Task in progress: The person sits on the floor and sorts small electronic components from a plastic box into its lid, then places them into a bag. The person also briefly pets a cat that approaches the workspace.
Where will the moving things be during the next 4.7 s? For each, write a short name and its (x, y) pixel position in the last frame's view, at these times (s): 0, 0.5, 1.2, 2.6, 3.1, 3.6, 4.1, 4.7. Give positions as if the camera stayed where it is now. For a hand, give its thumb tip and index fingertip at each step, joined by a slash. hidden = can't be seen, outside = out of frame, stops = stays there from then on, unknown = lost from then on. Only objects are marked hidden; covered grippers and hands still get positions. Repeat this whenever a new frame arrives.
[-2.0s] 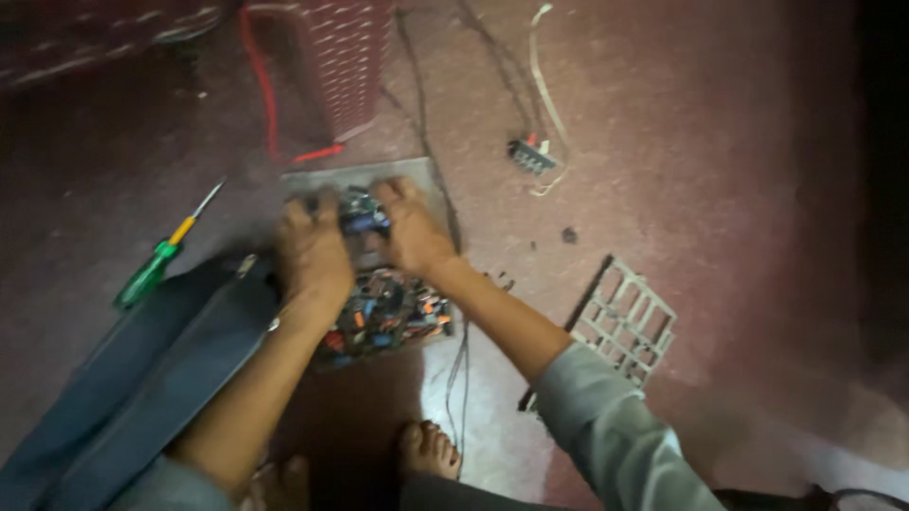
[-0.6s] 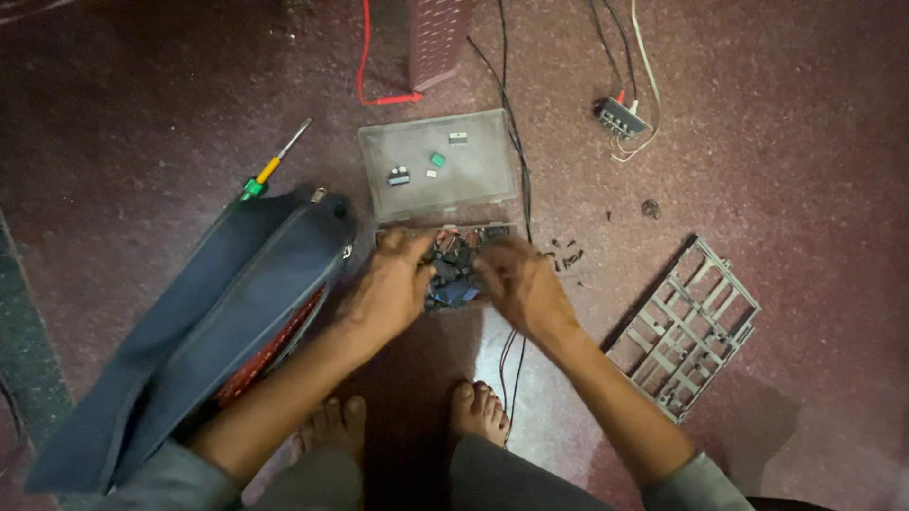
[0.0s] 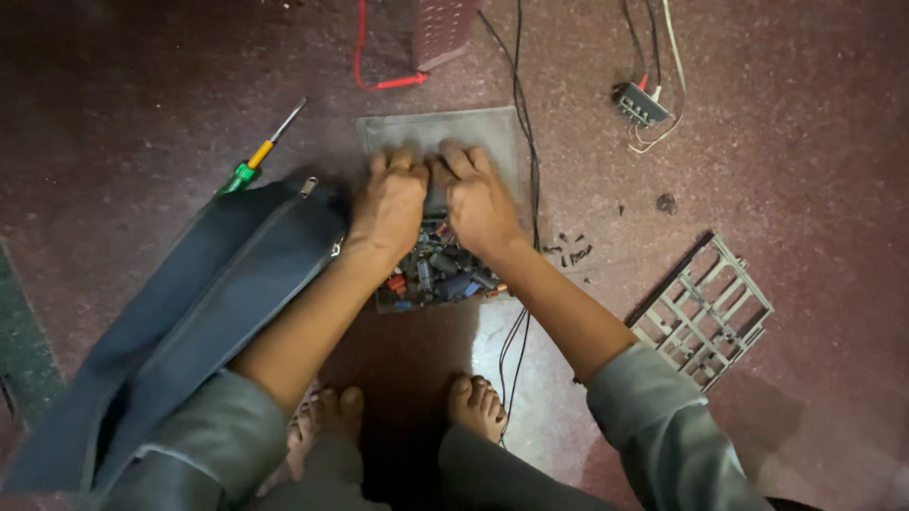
translucent plastic component box: (442, 220) (442, 220) (455, 236) (449, 200) (445, 200) (453, 215) stops
left hand: (409, 193)/(420, 175) (453, 245)/(451, 228) (407, 250)/(415, 230) (429, 307)/(432, 239) (442, 319)/(427, 236) (429, 289)/(410, 223) (408, 266)/(395, 220) (410, 267)/(389, 213)
right hand: (447, 187)/(427, 156) (486, 205)/(491, 194) (457, 198)/(437, 188) (427, 281)/(456, 220) (458, 252)/(493, 198) (444, 281)/(484, 219) (435, 291)/(457, 232) (430, 265)/(444, 206)

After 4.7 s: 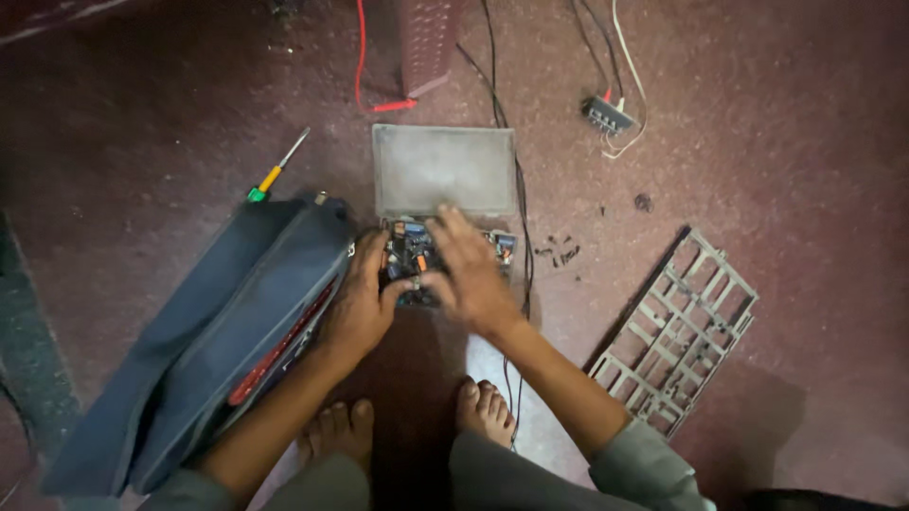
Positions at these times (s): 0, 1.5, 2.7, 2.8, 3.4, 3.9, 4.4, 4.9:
translucent plastic component box: (446, 220) (444, 247) (492, 261) (532, 233) (733, 212) (632, 250) stops
blue zippered shoulder bag: (213, 341) (213, 341) (213, 341) (213, 341) (213, 341) (290, 295) (345, 268) (334, 234)
red bubble-wrap pouch: (280, 351) (280, 351) (280, 351) (280, 351) (280, 351) (280, 351) (353, 298) (490, 322)
left hand: (406, 275)/(382, 225) (386, 272)/(367, 229) (414, 257)/(412, 224) (442, 264)/(440, 224) (249, 429)/(225, 386) (209, 389)/(215, 355) (268, 306)/(283, 299) (283, 325)/(275, 263)
right hand: (425, 272)/(435, 215) (492, 264)/(517, 247) (531, 269)/(522, 247) (578, 259)/(559, 246) (753, 240)/(730, 223) (424, 325)/(407, 300) (420, 298)/(425, 268) (498, 348)/(486, 313)

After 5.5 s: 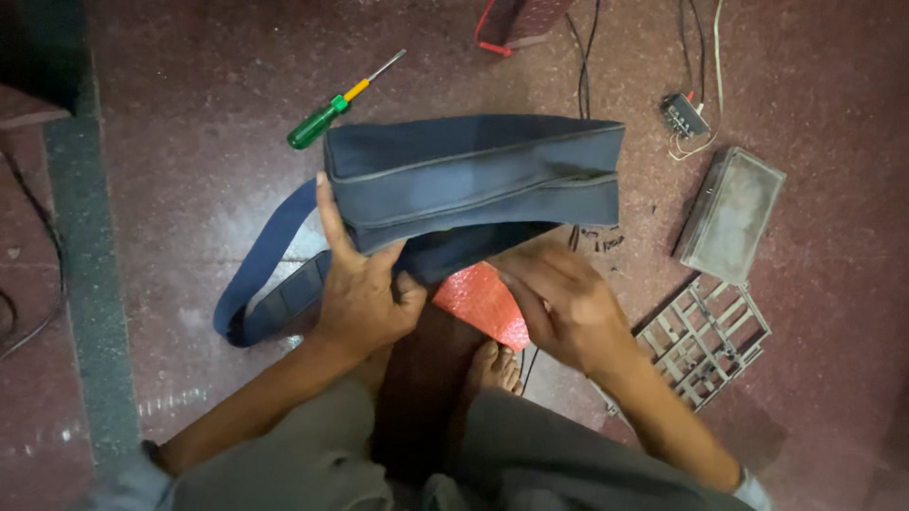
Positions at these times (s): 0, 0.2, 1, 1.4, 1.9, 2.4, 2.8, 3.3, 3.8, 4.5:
blue zippered shoulder bag: (469, 182) (473, 183) (462, 180) (460, 182) (448, 173) (455, 169) (440, 172) (428, 181) (428, 186) (439, 200)
left hand: (403, 273)/(418, 210) (404, 278)/(424, 213) (402, 270)/(413, 209) (412, 271)/(420, 215) (443, 210)/(452, 186) (470, 215)/(485, 183) (479, 217)/(520, 178) (457, 169)/(500, 118) (467, 173)/(466, 163) (462, 165)/(475, 134)
right hand: (512, 287)/(506, 266) (472, 239)/(480, 221) (498, 235)/(520, 216) (470, 234)/(475, 224) (442, 228)/(437, 212) (520, 295)/(511, 294) (487, 250)/(476, 236) (452, 234)/(465, 221) (386, 260)/(392, 249) (422, 269)/(423, 258)

